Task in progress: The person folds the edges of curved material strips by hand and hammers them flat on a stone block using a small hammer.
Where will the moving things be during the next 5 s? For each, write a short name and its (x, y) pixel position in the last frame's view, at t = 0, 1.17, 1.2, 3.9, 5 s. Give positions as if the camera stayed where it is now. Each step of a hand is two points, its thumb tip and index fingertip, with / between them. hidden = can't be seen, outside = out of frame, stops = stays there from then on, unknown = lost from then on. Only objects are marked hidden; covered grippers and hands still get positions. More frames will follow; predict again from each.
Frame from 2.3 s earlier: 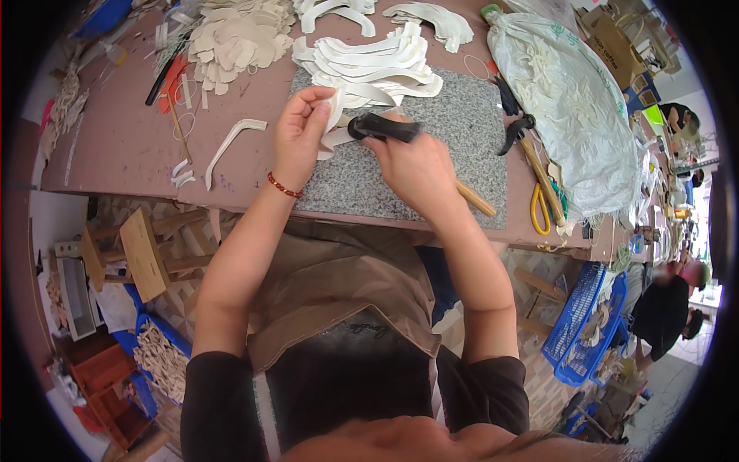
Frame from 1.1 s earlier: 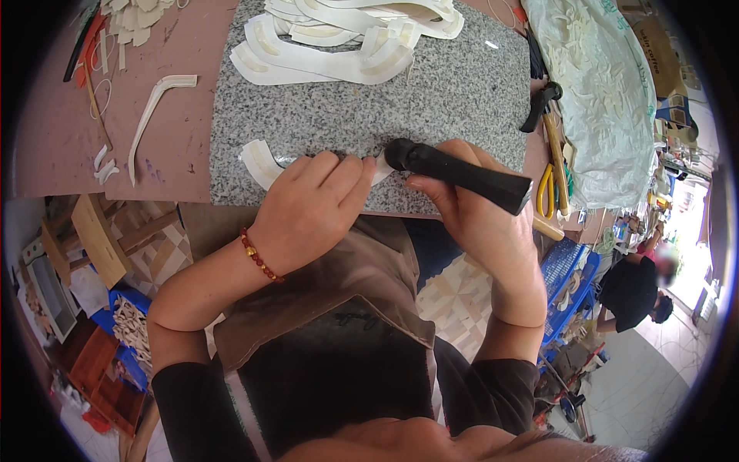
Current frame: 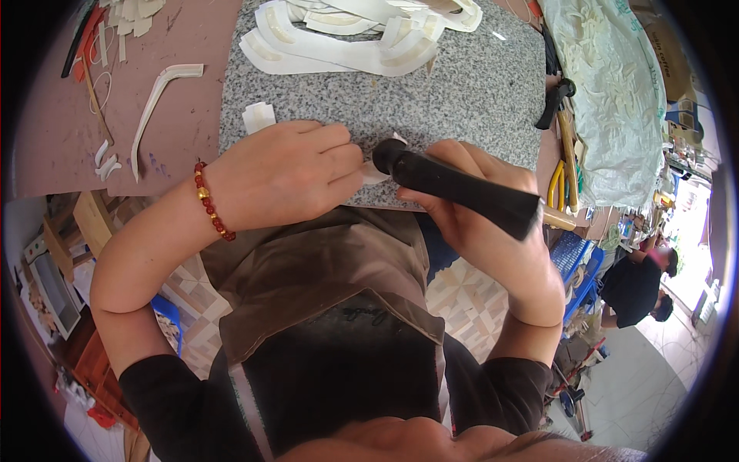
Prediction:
black-headed hammer with wooden handle: (464, 191) (66, 111) (56, 120) hidden hidden
left hand: (331, 184)/(342, 172) (116, 165)/(97, 154) (98, 166)/(84, 159) unknown
right hand: (403, 195)/(425, 171) (435, 105)/(435, 66) (460, 105)/(464, 75) (543, 417)/(554, 418) (408, 186)/(415, 171)

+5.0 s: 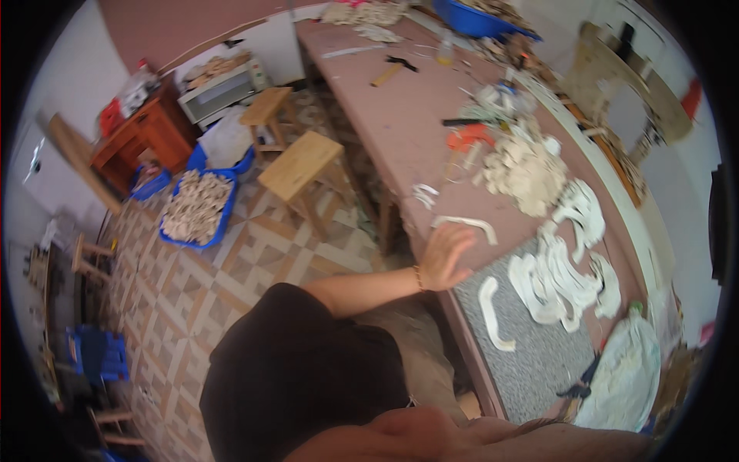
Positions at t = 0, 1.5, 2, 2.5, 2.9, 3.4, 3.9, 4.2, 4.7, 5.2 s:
curved white material strip: (491, 320) (491, 320) (491, 320) (491, 325) (488, 317) (489, 281) (486, 283) (492, 314) (506, 328) (513, 329)
left hand: (468, 271)/(471, 238) (472, 277)/(480, 252) (462, 271)/(471, 255) (483, 329)/(495, 327) (486, 302)/(493, 306) (486, 268)/(493, 270) (484, 271)/(492, 274) (490, 299)/(498, 300) (510, 345)/(510, 342) (517, 353)/(511, 353)
right hand: (458, 389)/(471, 385) (510, 456)/(512, 455) (532, 425)/(536, 424) (567, 405)/(578, 403) (569, 387)/(575, 388) (569, 377)/(574, 373) (569, 387)/(568, 383) (563, 400)/(569, 398) (577, 420)/(591, 407) (581, 421)/(592, 410)

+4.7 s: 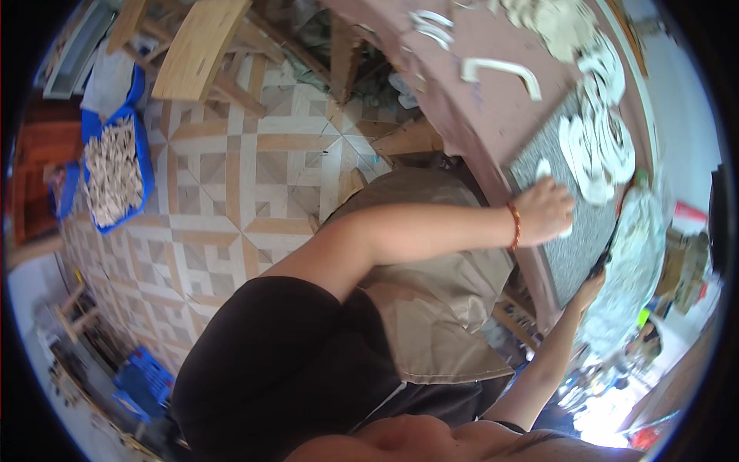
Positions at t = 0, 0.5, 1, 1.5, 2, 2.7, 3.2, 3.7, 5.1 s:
curved white material strip: (551, 202) (555, 200) (551, 200) (541, 209) (532, 171) (531, 145) (530, 168) (535, 184) (537, 174)
left hand: (557, 223)/(556, 219) (565, 233)/(557, 231) (560, 234)/(553, 232) (534, 204)/(544, 207) (532, 159)/(539, 159) (534, 139)/(541, 137) (536, 157)/(543, 157) (540, 171)/(548, 173) (543, 166)/(549, 162)
right hand: (593, 275)/(604, 265) (599, 281)/(606, 270) (594, 281)/(605, 270) (591, 268)/(600, 259) (542, 317)/(551, 321) (405, 231)/(400, 229) (480, 257)/(477, 253) (424, 206)/(417, 186) (432, 211)/(425, 195)

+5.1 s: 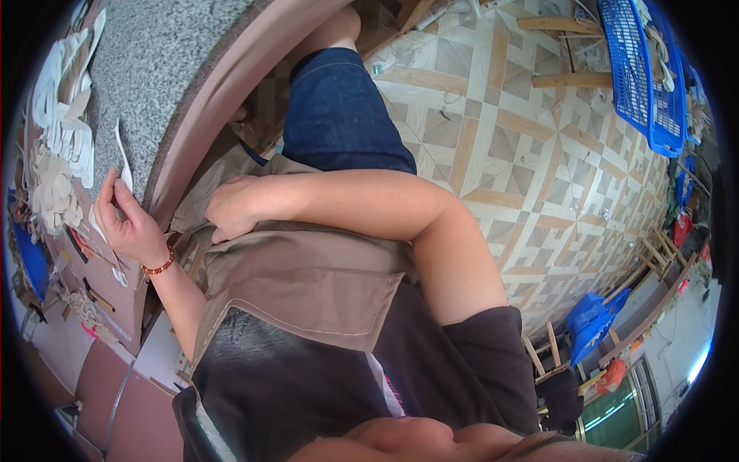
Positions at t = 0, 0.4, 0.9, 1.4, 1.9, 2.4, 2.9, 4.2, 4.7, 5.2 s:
black-headed hammer with worn wooden handle: hidden hidden hidden hidden hidden hidden (115, 23) (97, 176) (112, 191) (100, 215)
curved white material strip: (127, 180) (129, 180) (133, 176) (144, 161) (160, 140) (152, 144) (148, 144) (145, 180) (142, 200) (135, 200)
left hand: (117, 183)/(112, 171) (120, 183)/(114, 172) (121, 183)/(117, 171) (128, 173)/(123, 157) (142, 150)/(136, 132) (157, 151)/(135, 130) (155, 153)/(142, 145) (153, 210)/(145, 199) (145, 215)/(140, 204) (144, 216)/(137, 218)
right hand: (218, 243)/(224, 222) (218, 234)/(222, 225) (212, 223)/(215, 215) (290, 74)/(286, 68) (373, 92)/(384, 83) unknown

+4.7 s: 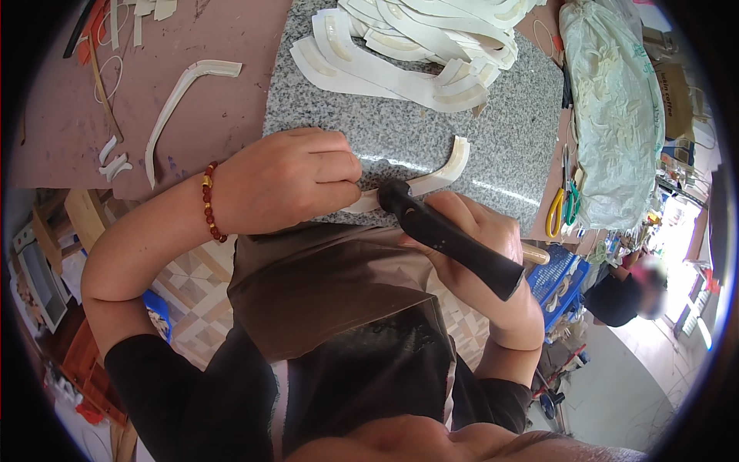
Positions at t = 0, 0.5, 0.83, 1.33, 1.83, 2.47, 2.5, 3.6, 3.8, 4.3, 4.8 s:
black-headed hammer with worn wooden handle: (455, 241) (442, 241) (431, 240) (435, 214) (476, 172) (540, 228) (549, 229) (503, 209) (492, 211) (503, 205) (496, 213)
curved white material strip: (365, 202) (371, 201) (352, 204) (346, 203) (367, 195) (383, 184) (373, 201) (368, 198) (364, 206) (370, 200) (361, 199)
left hand: (333, 202)/(346, 193) (328, 200)/(323, 194) (316, 190)/(312, 182) (310, 186)/(304, 174) (329, 196)/(337, 167) (356, 120)/(388, 120) (367, 125)/(406, 127) (398, 184)/(415, 177) (390, 181)/(410, 172) (396, 176)/(415, 159) (411, 168)/(411, 160)
right hand: (412, 249)/(430, 221) (398, 246)/(412, 216) (389, 241)/(403, 215) (375, 222)/(389, 199) (403, 187)/(417, 164) (506, 225)/(516, 213) (513, 226)/(523, 214) (459, 210)/(484, 197) (456, 206)/(481, 196) (454, 205)/(476, 192) (454, 211)/(478, 203)

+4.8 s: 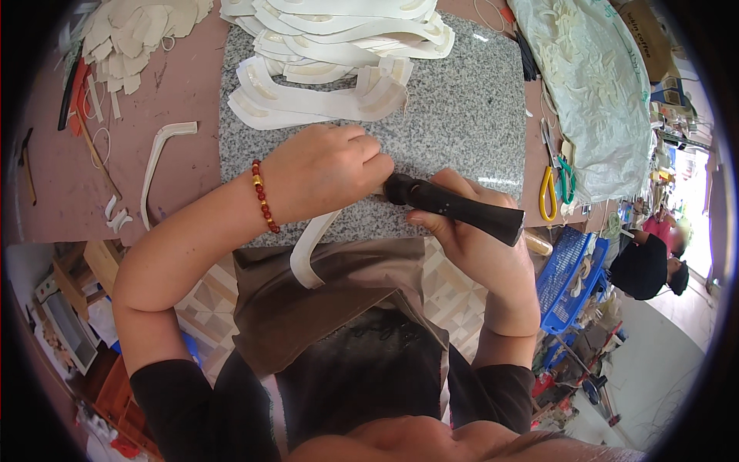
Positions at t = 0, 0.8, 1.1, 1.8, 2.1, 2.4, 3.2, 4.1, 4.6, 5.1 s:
black-headed hammer with worn wooden handle: (458, 208) (458, 202) (461, 201) (441, 206) (443, 197) (436, 197) (425, 201) (424, 217) (486, 191) (478, 197)
curved white material strip: (324, 219) (324, 217) (326, 214) (325, 220) (325, 221) (320, 223) (324, 228) (337, 204) (370, 190) (387, 179)
left hand: (369, 181)/(364, 174) (375, 172)/(371, 166) (349, 188)/(359, 175) (337, 195)/(351, 176) (336, 200)/(348, 183) (331, 205)/(347, 187) (334, 212)/(340, 190) (325, 226)/(334, 203) (346, 197)/(359, 183) (351, 194)/(369, 180)
right hand: (408, 215)/(435, 202) (406, 213)/(433, 197) (408, 213)/(431, 193) (391, 209)/(419, 195) (389, 205)/(420, 189) (385, 200)/(413, 187) (375, 211)/(396, 186) (362, 214)/(386, 188) (416, 199)/(440, 190) (416, 199)/(440, 187)

